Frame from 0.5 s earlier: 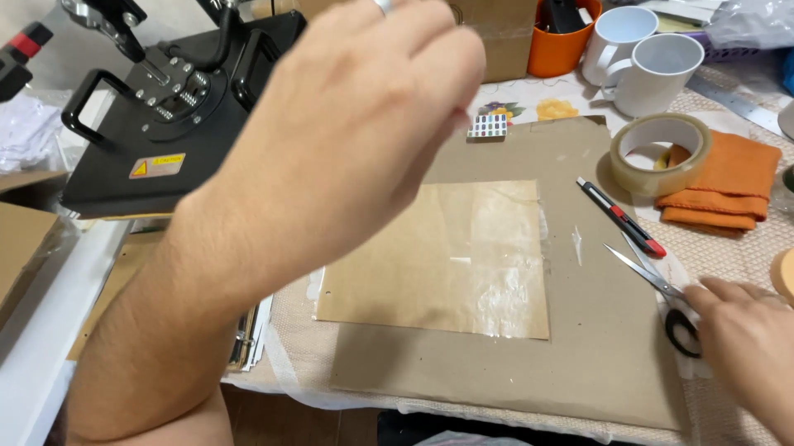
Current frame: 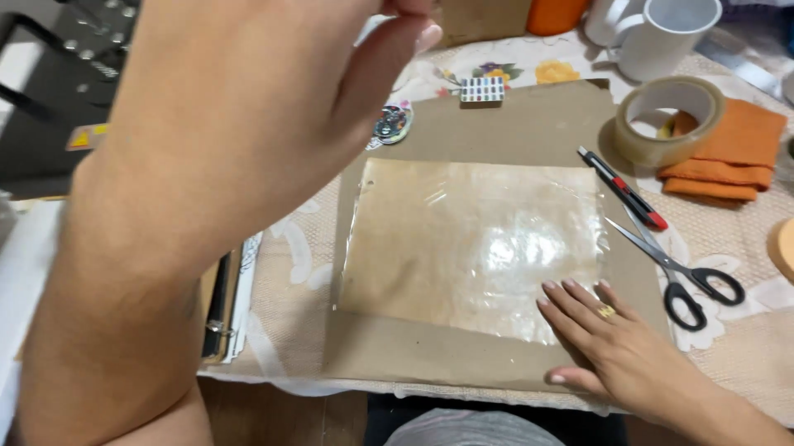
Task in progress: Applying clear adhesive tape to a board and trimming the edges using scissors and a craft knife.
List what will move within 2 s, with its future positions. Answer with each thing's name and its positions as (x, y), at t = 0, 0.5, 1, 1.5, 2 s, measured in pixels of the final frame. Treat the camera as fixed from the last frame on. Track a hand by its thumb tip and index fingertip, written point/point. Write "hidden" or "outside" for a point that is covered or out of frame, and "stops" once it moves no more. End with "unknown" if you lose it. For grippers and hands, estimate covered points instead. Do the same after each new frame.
tape-covered brown board with punched holes: (471, 248) (530, 283) stops
strip of clear adhesive tape: hidden (449, 166) (431, 159) (437, 184) (438, 186)
left hand: (414, 39)/(395, 46) (440, 68)/(420, 75) (359, 95)/(339, 98) (376, 178)/(372, 180) (380, 187)/(354, 156)
right hand: (550, 377)/(539, 303) (565, 270)/(550, 190) (507, 210)/(498, 188) (508, 189)/(500, 168) (500, 190)/(508, 168)

